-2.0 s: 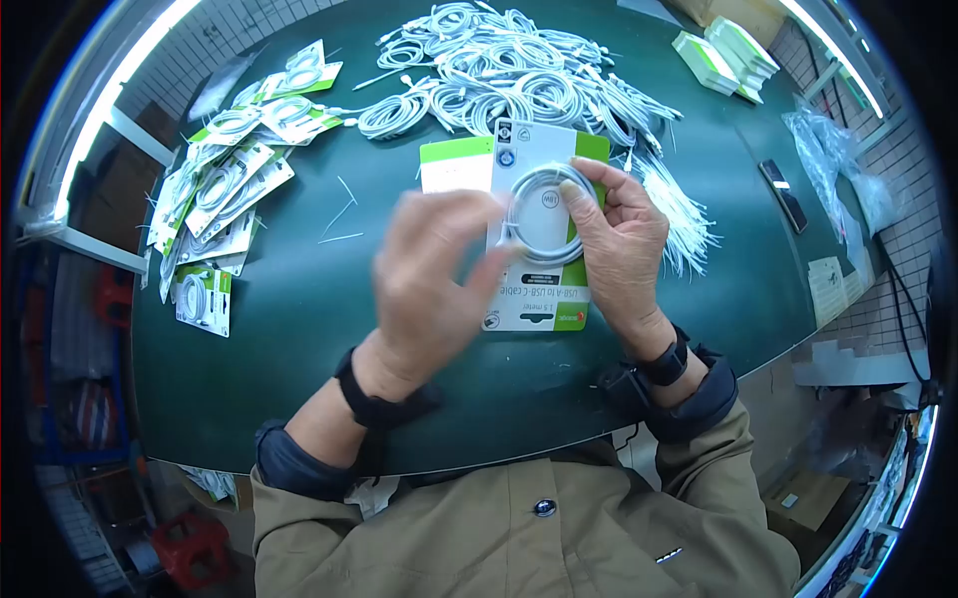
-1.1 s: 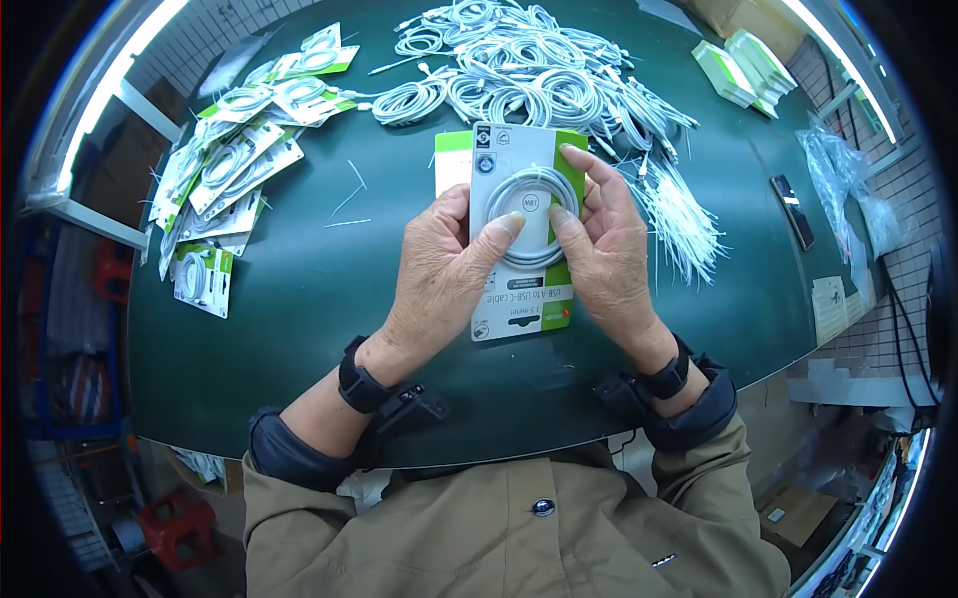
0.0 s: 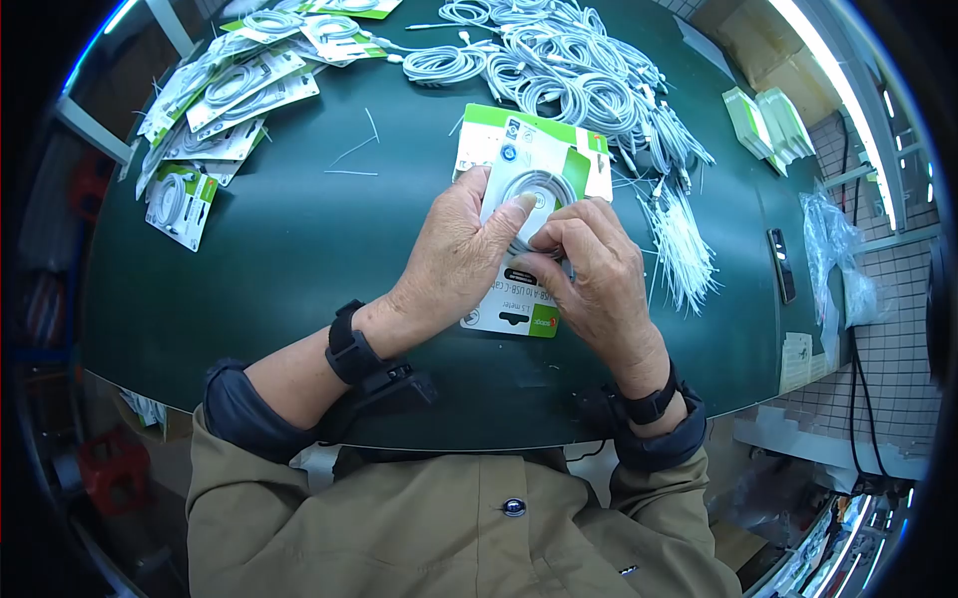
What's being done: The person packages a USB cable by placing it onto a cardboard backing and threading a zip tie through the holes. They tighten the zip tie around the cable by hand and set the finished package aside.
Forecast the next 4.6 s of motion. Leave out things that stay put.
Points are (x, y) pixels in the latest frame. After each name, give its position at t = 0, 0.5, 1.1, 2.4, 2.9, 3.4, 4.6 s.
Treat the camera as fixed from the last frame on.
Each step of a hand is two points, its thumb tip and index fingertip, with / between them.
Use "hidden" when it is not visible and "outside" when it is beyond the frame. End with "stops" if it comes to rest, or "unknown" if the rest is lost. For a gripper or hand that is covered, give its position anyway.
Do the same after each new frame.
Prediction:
green and white card with coiled USB cable attached: (530, 223) (529, 223) (530, 225) (554, 222) (560, 225) (557, 234) (560, 213)
left hand: (528, 198)/(523, 197) (530, 200)/(529, 194) (529, 209)/(525, 187) (545, 210)/(542, 194) (552, 214)/(548, 197) (549, 224)/(542, 199) (547, 234)/(544, 201)
right hand: (525, 262)/(548, 248) (522, 265)/(543, 247) (525, 262)/(533, 250) (586, 208)/(609, 192) (588, 209)/(614, 191) (596, 213)/(603, 189) (583, 204)/(578, 188)

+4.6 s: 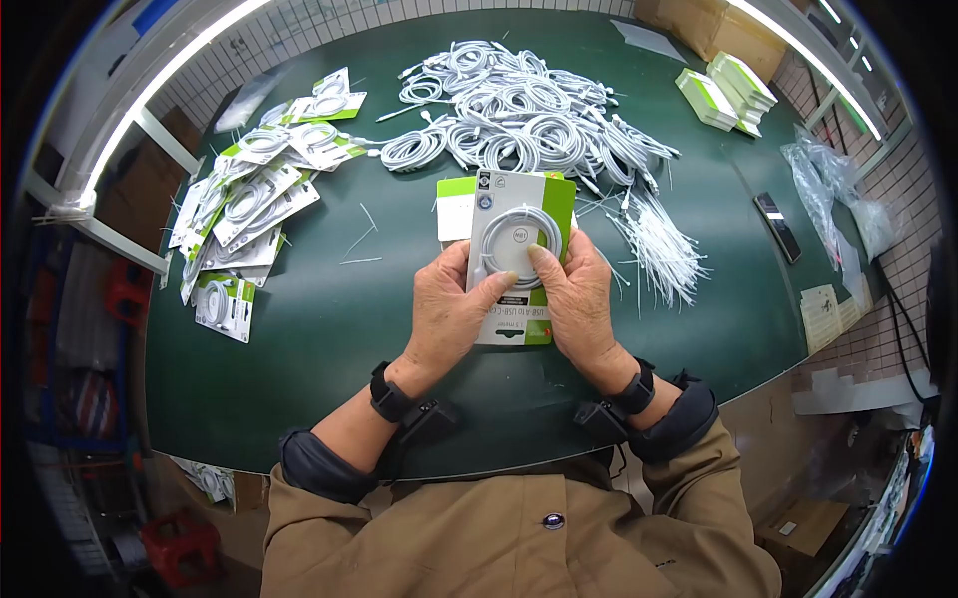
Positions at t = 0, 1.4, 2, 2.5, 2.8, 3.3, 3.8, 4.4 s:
green and white card with coiled USB cable attached: (519, 256) (515, 269) (530, 267) (531, 258) (534, 259) (517, 245) (267, 102) (299, 91)
left hand: (512, 276)/(505, 250) (485, 271)/(462, 212) (508, 298)/(526, 279) (489, 251)/(476, 215) (502, 260)/(493, 239) (486, 259)/(490, 242) (253, 124)/(258, 130) (395, 153)/(388, 139)
right hand: (534, 243)/(533, 230) (547, 242)/(533, 245) (556, 244)/(544, 229) (566, 234)/(555, 230) (572, 229)/(558, 226) (567, 244)/(560, 227) (540, 258)/(533, 254) (532, 273)/(524, 270)

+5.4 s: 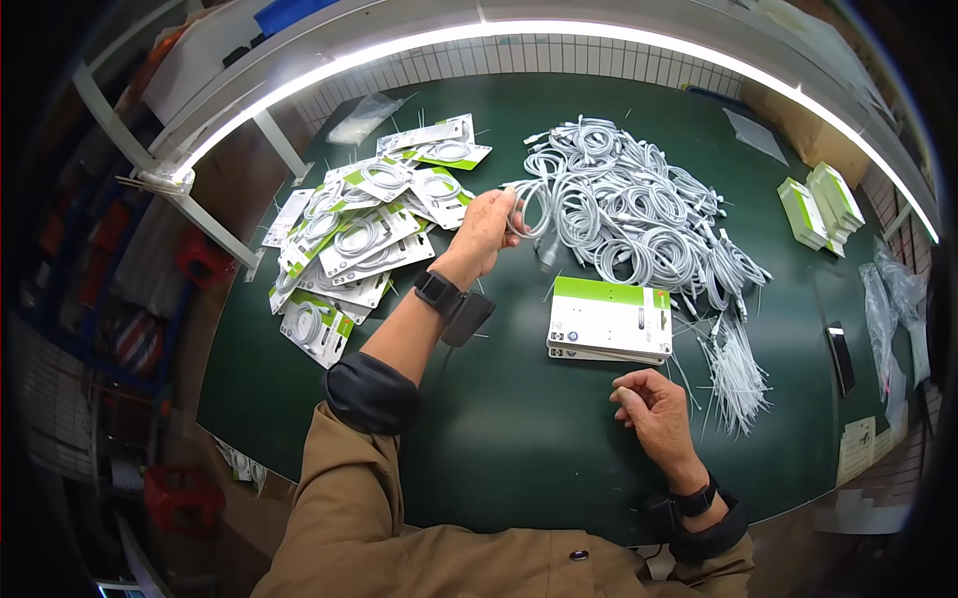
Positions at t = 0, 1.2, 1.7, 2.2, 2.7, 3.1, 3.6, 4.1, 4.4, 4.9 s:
coiled white USB cable: (525, 209) (561, 236) (540, 252) (535, 262) (605, 294) (614, 316) (607, 343) (576, 377) (579, 401) (576, 404)
left hand: (515, 188)/(519, 205) (556, 256)/(563, 252) (534, 252)/(501, 249) (526, 249)/(512, 247) (588, 286)/(591, 277) (598, 310)/(614, 308) (575, 322)/(600, 321) (557, 318)/(588, 328) (597, 375)/(598, 356) (569, 392)/(580, 361)
right hand: (621, 390)/(616, 386) (623, 391)/(617, 384) (620, 391)/(613, 386) (620, 391)/(614, 386) (555, 403)/(545, 380) (628, 348)/(591, 347) (637, 347)/(625, 330) (610, 361)/(579, 371) (607, 380)/(594, 407) (594, 408)/(587, 422)

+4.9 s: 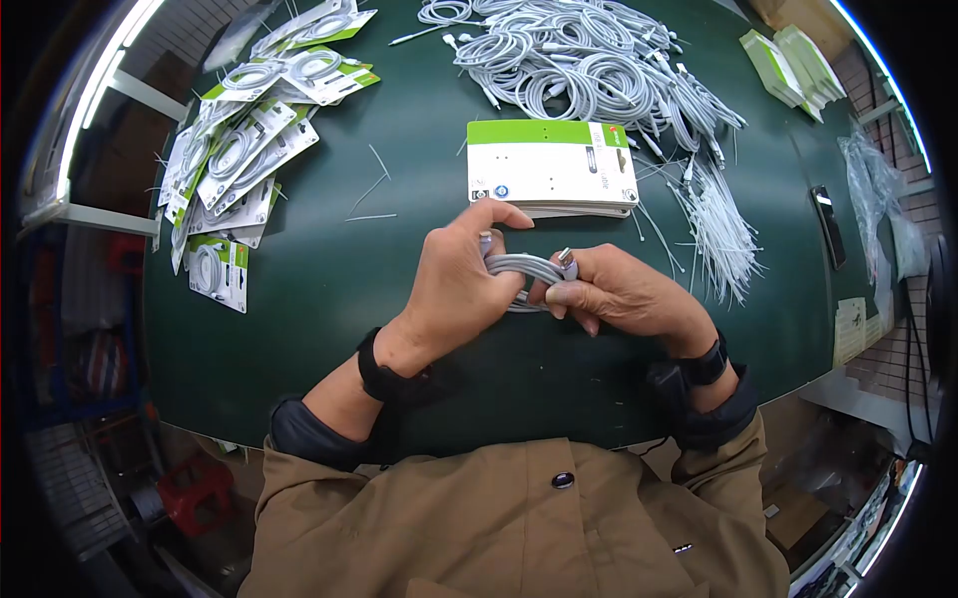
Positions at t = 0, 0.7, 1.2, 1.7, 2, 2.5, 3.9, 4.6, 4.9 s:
coiled white USB cable: (524, 280) (509, 266) (512, 263) (560, 201) (567, 183) (561, 217) (581, 243) (586, 244) (577, 232)
left hand: (509, 267)/(517, 223) (502, 253)/(507, 219) (499, 251)/(518, 221) (557, 260)/(550, 152) (617, 293)/(623, 174) (589, 271)/(606, 237) (576, 294)/(596, 291) (579, 299)/(591, 296) (556, 291)/(579, 284)
right hand: (546, 286)/(541, 304) (552, 244)/(538, 285) (544, 269)/(532, 293) (614, 209)/(579, 235) (628, 198)/(595, 230) (625, 212)/(589, 164) (599, 299)/(593, 258) (606, 288)/(595, 255) (600, 281)/(597, 253)

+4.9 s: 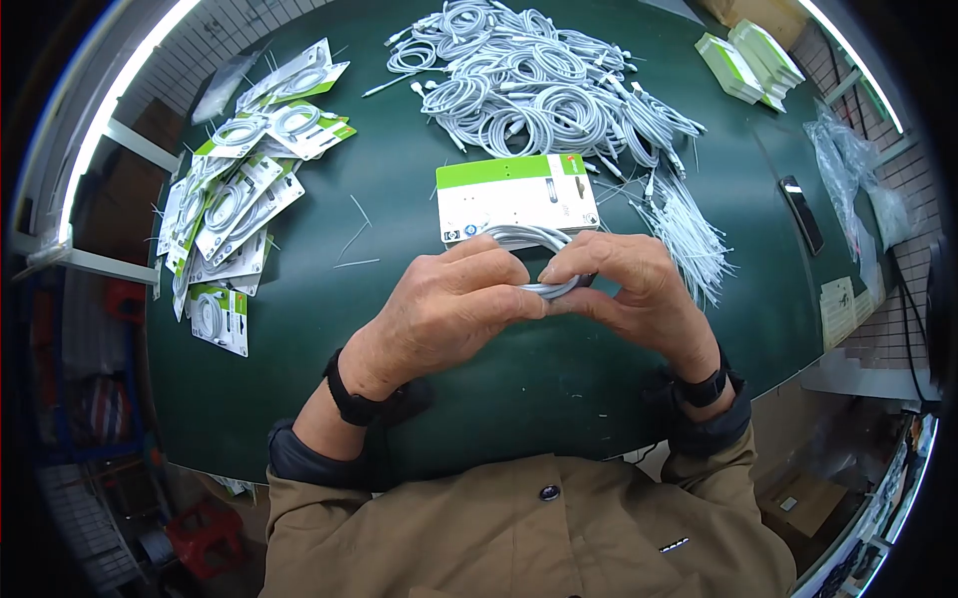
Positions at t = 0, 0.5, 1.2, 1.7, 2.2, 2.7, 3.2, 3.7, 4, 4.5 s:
coiled white USB cable: (531, 260) (572, 194) (604, 168) (658, 148) (523, 225) (531, 196) (500, 257) (504, 253) (509, 248) (505, 259)
green and white cardboard backing card: (516, 196) (516, 196) (528, 192) (526, 181) (505, 287) (486, 277) (474, 315) (485, 260) (495, 263) (490, 269)
left hand: (519, 315)/(536, 307) (518, 238)/(522, 208) (509, 242)/(514, 165) (482, 197)/(499, 181) (492, 297)/(488, 291) (487, 309)/(477, 301) (461, 314)/(488, 318) (480, 310)/(497, 289) (485, 301)/(513, 304) (481, 292)/(508, 274)
right hand: (558, 302)/(550, 277) (582, 248)/(579, 225) (607, 213)/(608, 192) (650, 203)/(670, 181) (533, 270)/(529, 252) (540, 240)/(539, 223) (520, 306)/(505, 293) (529, 307)/(520, 289) (530, 304)/(520, 283) (525, 313)/(513, 289)

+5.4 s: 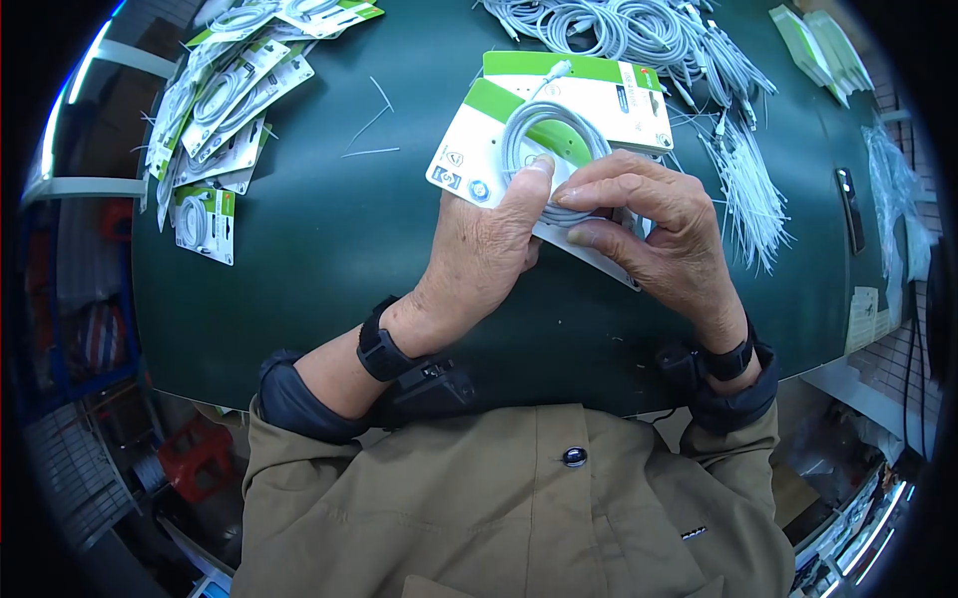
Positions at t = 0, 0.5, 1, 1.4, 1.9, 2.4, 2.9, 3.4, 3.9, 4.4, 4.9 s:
coiled white USB cable: (555, 161) (562, 166) (557, 170) (548, 165) (555, 172) (542, 165) (510, 123) (486, 110) (494, 127) (522, 156) (591, 311)
green and white cardboard backing card: (542, 179) (549, 181) (541, 185) (530, 181) (539, 188) (523, 175) (513, 143) (511, 129) (518, 140) (532, 155) (580, 281)
white zip tie: hidden hidden hidden hidden hidden hidden hidden (675, 165) (665, 159) (713, 130) (705, 127)
left hand: (549, 162)/(551, 154) (552, 166)/(561, 181) (546, 174)/(547, 168) (539, 165)/(540, 161) (543, 170)/(549, 181) (533, 165)/(530, 148) (496, 131)/(489, 115) (482, 109)/(471, 105) (492, 132)/(472, 111) (509, 165)/(487, 131) (572, 292)/(600, 252)
right hand: (574, 234)/(564, 201) (576, 228)/(570, 199) (570, 237)/(562, 204) (570, 234)/(558, 205) (567, 239)/(559, 214) (553, 229)/(548, 205) (649, 149)/(657, 119) (679, 175)/(691, 165) (666, 178)/(674, 180) (719, 158)/(721, 146) (722, 147)/(703, 131)

